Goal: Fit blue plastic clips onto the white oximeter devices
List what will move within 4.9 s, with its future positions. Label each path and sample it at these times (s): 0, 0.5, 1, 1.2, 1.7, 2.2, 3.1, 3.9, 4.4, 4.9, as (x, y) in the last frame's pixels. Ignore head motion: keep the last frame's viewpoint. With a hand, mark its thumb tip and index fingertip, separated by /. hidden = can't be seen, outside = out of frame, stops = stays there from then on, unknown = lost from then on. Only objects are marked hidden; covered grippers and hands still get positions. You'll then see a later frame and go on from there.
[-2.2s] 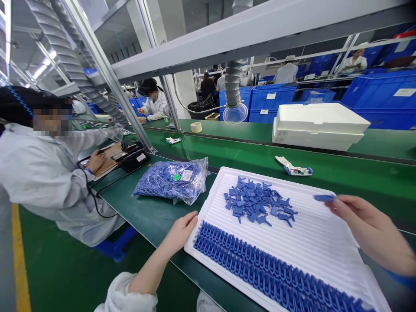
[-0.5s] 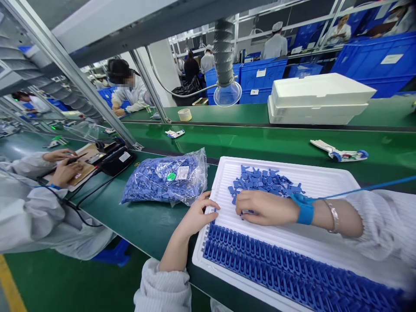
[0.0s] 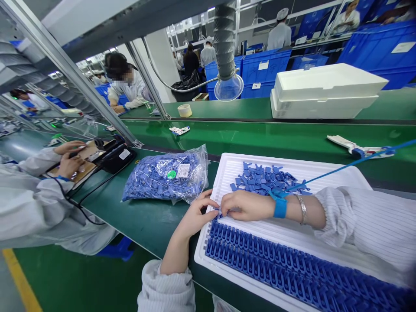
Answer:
blue plastic clip: hidden hidden (257, 212) (258, 213) (234, 220) (222, 214) (223, 220) stops
left hand: (218, 212)/(219, 208) (218, 212)/(216, 196) (222, 214)/(217, 187) (221, 213)/(218, 188) (215, 212)/(215, 189) stops
right hand: (231, 212)/(224, 219) (224, 211)/(219, 209) (260, 209)/(251, 210) (254, 211)/(250, 209) (233, 214)/(236, 216) (226, 209)/(223, 205) (230, 213)/(230, 215) (399, 157)/(395, 150) unknown

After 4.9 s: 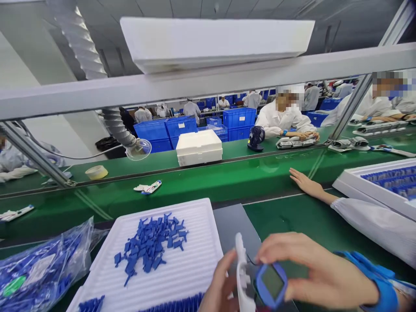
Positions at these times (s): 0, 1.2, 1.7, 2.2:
white and blue oximeter device: (259, 279) outside outside outside
right hand: (276, 285)/(258, 258) outside outside outside

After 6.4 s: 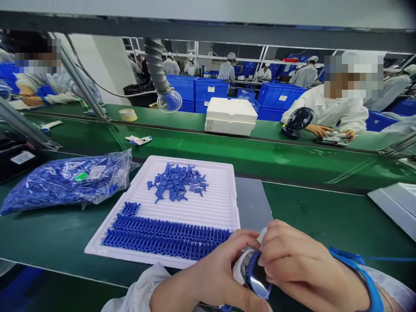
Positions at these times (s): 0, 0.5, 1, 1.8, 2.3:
white and blue oximeter device: (254, 269) (257, 279) (256, 278) (252, 262) (246, 245)
left hand: outside/(270, 259) outside/(276, 271) outside/(275, 269) outside/(263, 252) (272, 300)/(251, 236)
right hand: (275, 284)/(266, 283) (269, 277)/(272, 276) (269, 270)/(271, 275) (275, 269)/(285, 277) (264, 245)/(249, 234)

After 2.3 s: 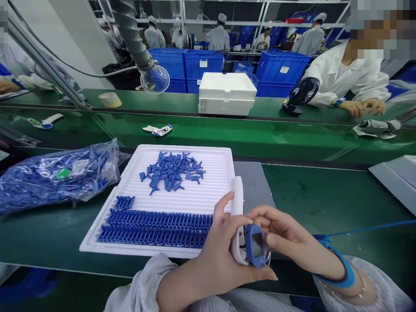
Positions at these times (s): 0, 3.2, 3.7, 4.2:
white and blue oximeter device: (248, 236) hidden hidden (238, 235)

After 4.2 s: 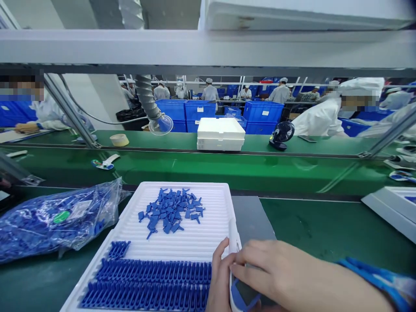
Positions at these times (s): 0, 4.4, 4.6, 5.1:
left hand: (254, 304)/(241, 255) outside/(249, 273) outside/(242, 265) outside/(237, 256)

